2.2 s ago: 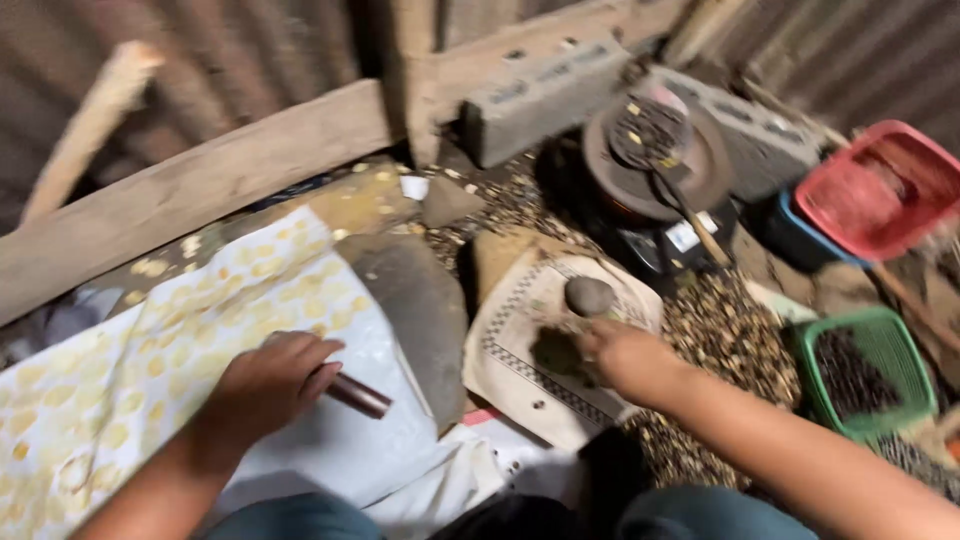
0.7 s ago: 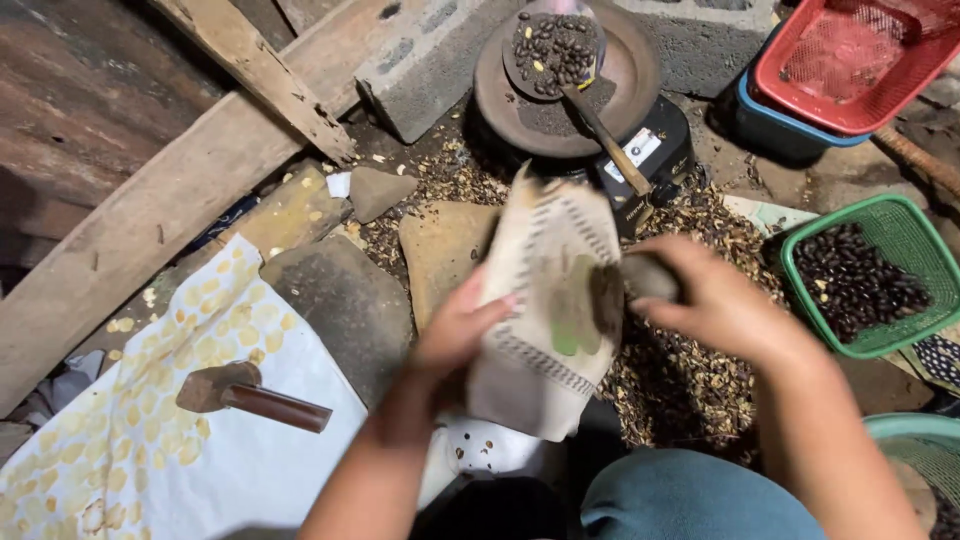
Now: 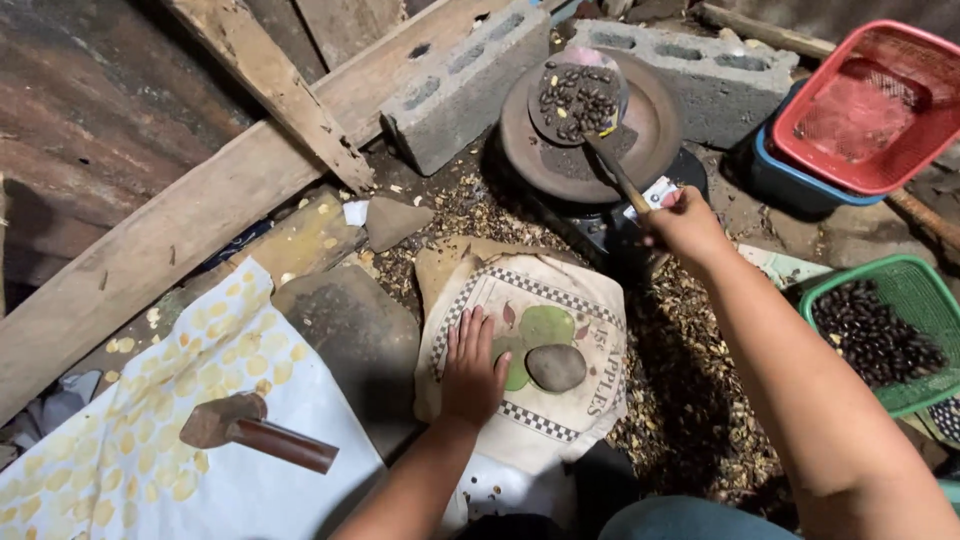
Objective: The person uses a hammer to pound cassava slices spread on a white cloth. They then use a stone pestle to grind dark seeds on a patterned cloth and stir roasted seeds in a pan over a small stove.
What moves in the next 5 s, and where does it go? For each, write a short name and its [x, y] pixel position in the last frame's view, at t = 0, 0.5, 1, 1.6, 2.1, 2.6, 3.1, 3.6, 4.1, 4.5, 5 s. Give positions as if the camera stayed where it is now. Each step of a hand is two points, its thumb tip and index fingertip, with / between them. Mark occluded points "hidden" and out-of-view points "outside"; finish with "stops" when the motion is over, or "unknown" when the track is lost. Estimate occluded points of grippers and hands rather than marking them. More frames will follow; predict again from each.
round grey stone: [555, 368] [555, 368] [555, 368] [555, 368] [555, 368] [555, 368] [555, 368] [555, 368] [593, 355] [575, 339] [559, 333]
slotted ladle with wooden handle: [605, 153] [613, 169] [610, 169] [612, 174] [607, 174] [604, 176] [601, 184] stops
left hand: [510, 358]/[493, 322] [509, 358]/[491, 324] [509, 358]/[492, 324] [508, 360]/[491, 325] [506, 362]/[491, 326] [509, 364]/[489, 326] [507, 365]/[488, 328] [461, 290]/[490, 280] [526, 357]/[526, 343] [541, 354]/[531, 344] [515, 362]/[510, 347]
right hand: [646, 217]/[662, 207] [677, 221]/[672, 207] [674, 217]/[671, 206] [678, 224]/[687, 221] [685, 228]/[687, 224] [648, 173]/[657, 171] [555, 149]/[570, 147] [523, 231]/[517, 235] [593, 344]/[590, 325] [578, 358]/[581, 321] [561, 346]/[564, 315]

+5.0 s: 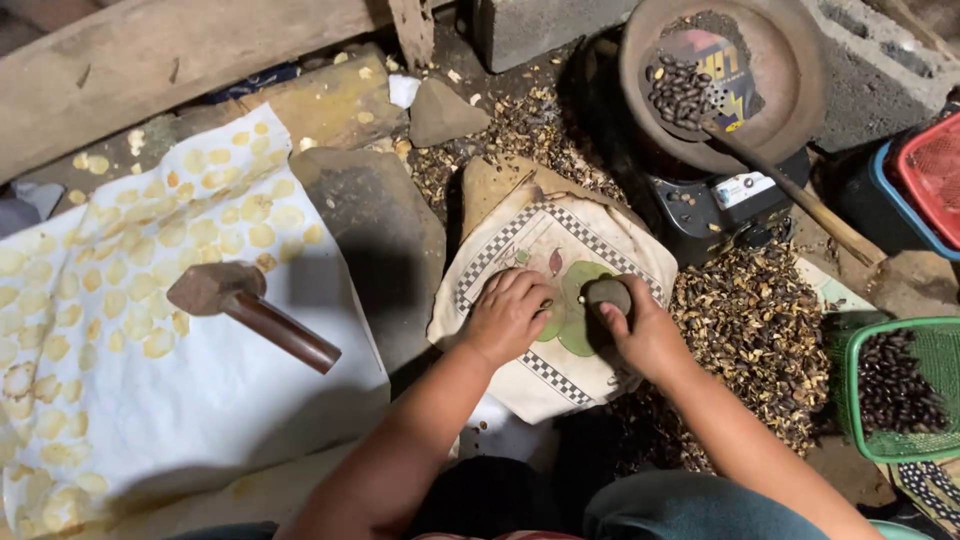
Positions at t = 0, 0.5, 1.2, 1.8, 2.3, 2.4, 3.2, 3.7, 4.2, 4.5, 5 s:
round grey stone: [607, 297] [576, 293] [578, 282] [567, 288] [563, 278] [565, 272] [564, 279] [537, 285] [564, 282] [526, 285] [548, 277]
left hand: [550, 311]/[550, 295] [552, 300]/[552, 278] [552, 300]/[557, 280] [540, 293]/[539, 281] [522, 297]/[530, 285] [522, 295]/[527, 284] [518, 296]/[520, 280] [517, 298]/[519, 280] [529, 301]/[525, 287] [505, 297]/[507, 278] [514, 287]/[517, 269]
right hand: [604, 310]/[616, 279] [580, 318]/[580, 278] [580, 312]/[584, 274] [576, 313]/[574, 275] [566, 302]/[568, 266] [570, 291]/[573, 259] [566, 298]/[570, 262] [547, 304]/[547, 265] [562, 298]/[570, 263] [538, 308]/[535, 270] [550, 295]/[560, 267]

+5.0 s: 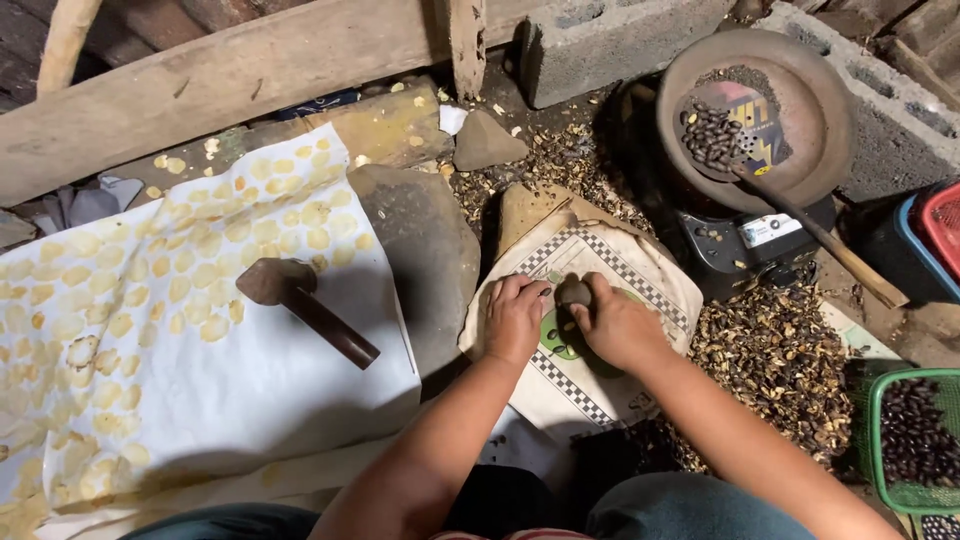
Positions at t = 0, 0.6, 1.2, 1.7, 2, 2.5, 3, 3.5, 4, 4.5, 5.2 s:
round grey stone: [576, 295] [590, 294] [594, 290] [577, 283] [569, 296] [560, 284] [556, 288] [633, 301] [586, 301] [613, 307] [633, 310]
left hand: [543, 304]/[547, 286] [563, 318]/[558, 301] [560, 308]/[554, 294] [526, 306]/[537, 295] [545, 299]/[548, 263] [545, 307]/[538, 278] [543, 321]/[533, 300] [596, 311]/[593, 304] [560, 341]/[547, 320] [569, 320]/[571, 310] [587, 366]/[571, 301]
right hand: [578, 313]/[588, 288] [593, 314]/[593, 281] [594, 312]/[596, 280] [582, 302]/[588, 270] [579, 323]/[575, 287] [562, 300]/[566, 268] [561, 316]/[559, 281] [637, 322]/[653, 288] [600, 319]/[602, 285] [621, 326]/[633, 291] [637, 328]/[649, 298]

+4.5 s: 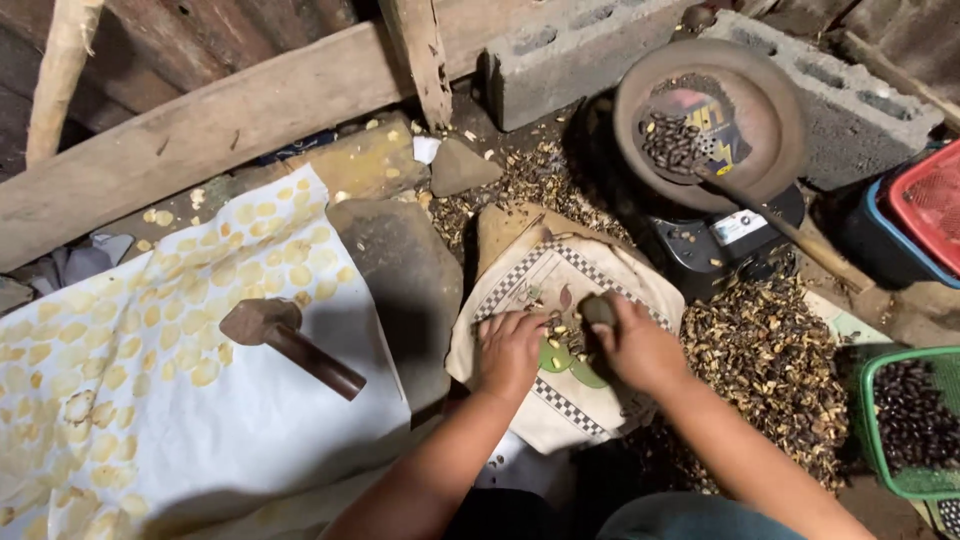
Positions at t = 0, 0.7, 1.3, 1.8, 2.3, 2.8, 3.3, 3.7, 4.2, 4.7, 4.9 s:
hammer with brown handle: [285, 339] [285, 339] [285, 339] [285, 339] [285, 339] [285, 339] [285, 339] [285, 339] [285, 339] [285, 332] [356, 331]
round grey stone: [598, 312] [619, 313] [625, 326] [643, 320] stops
left hand: [552, 329]/[553, 319] [575, 373]/[552, 311] [542, 357]/[540, 328] [550, 369]/[554, 360] [523, 341]/[523, 347] [524, 315]/[525, 310] [514, 325]/[507, 340] [505, 325]/[519, 326] [436, 275]/[458, 274] [227, 365]/[225, 347] [301, 341]/[309, 336]
right hand: [604, 331]/[614, 294] [620, 331]/[630, 300] [619, 348]/[615, 325] [583, 321]/[588, 314] [570, 349]/[564, 335] [598, 319]/[594, 304] [562, 325]/[559, 315] [558, 340]/[551, 326] [573, 301]/[569, 276] [273, 343]/[304, 327] [341, 353]/[378, 339]

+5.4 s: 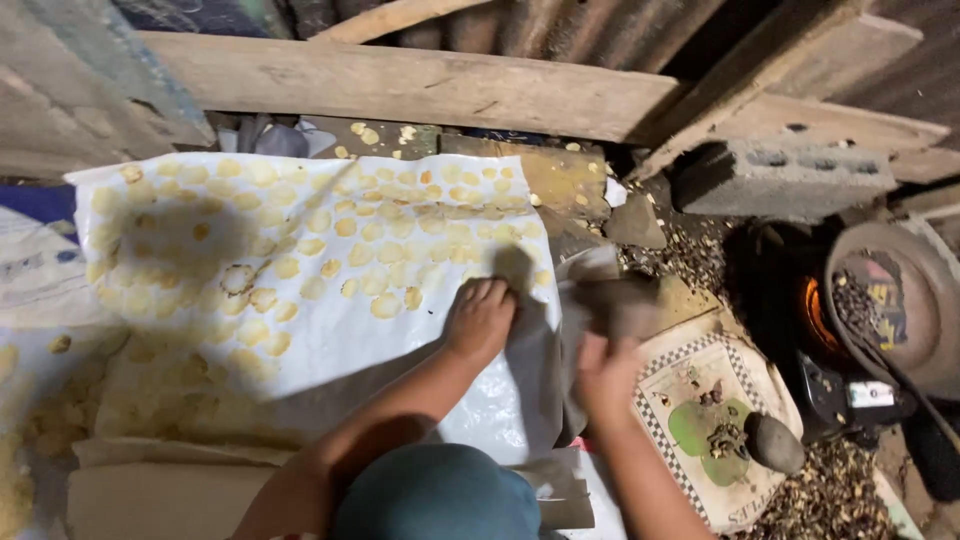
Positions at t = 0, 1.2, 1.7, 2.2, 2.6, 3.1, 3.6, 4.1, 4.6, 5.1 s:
hammer with brown handle: [612, 318] [536, 309] [633, 292] [520, 300] [462, 317] [528, 268] [463, 292] [450, 279] [434, 323] [433, 320]
left hand: [519, 308]/[516, 299] [467, 307]/[474, 300] [483, 305]/[479, 279] [441, 315]/[443, 299] [424, 325]/[421, 321] [433, 303]/[428, 279] [404, 346]/[399, 329] [399, 326]/[393, 327] [328, 313]/[309, 293] [346, 359]/[345, 346]
right hand: [582, 326]/[584, 338] [524, 327]/[557, 324] [586, 318]/[562, 340] [509, 322]/[533, 322] [474, 338]/[491, 315] [501, 300]/[510, 316] [455, 319]/[481, 309] [444, 304]/[471, 303] [429, 346]/[459, 331] [427, 345]/[457, 328]

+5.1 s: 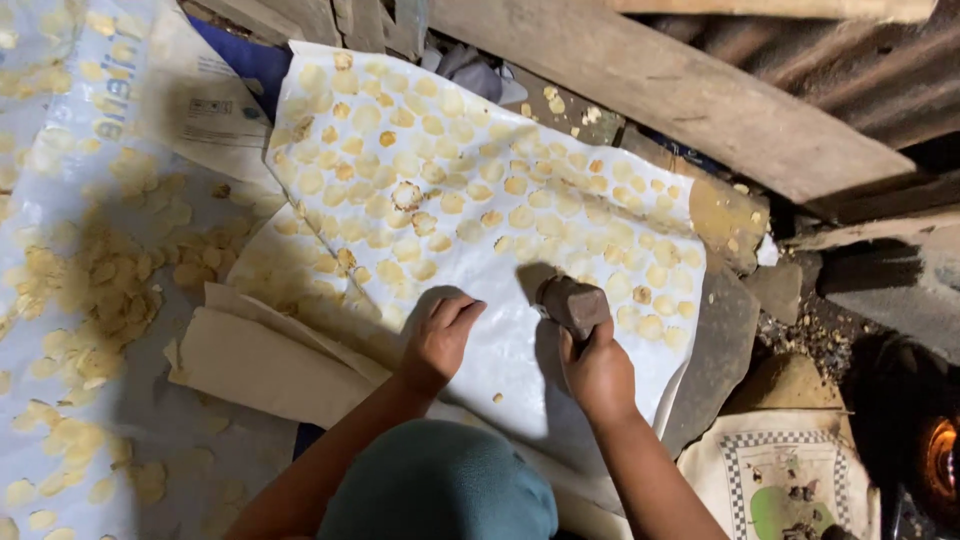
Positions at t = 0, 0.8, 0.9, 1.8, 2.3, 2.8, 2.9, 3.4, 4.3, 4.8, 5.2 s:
hammer with brown handle: [576, 312] [547, 306] [550, 311] [595, 388] [626, 414] [775, 413] [862, 437] [690, 380] [670, 391] stops
white sheet with yellow slices: [480, 247] [480, 247] [483, 252] [475, 269] [469, 264] [475, 236] stops
left hand: [486, 315]/[489, 303] [491, 364]/[496, 354] [489, 422]/[506, 409] [501, 437]/[502, 434] [508, 433]/[510, 432] [637, 366]/[654, 354] [658, 371]/[672, 351] [576, 292]/[575, 237] [637, 291]/[668, 221] outside [796, 475]/[790, 466]
right hand: [563, 333]/[596, 329] [540, 335]/[569, 326] [542, 338]/[574, 325] [585, 406]/[612, 411] [614, 438]/[649, 426] [735, 423]/[758, 440] [795, 445]/[778, 465] [673, 403]/[695, 412] [898, 525]/[888, 516] outside outside

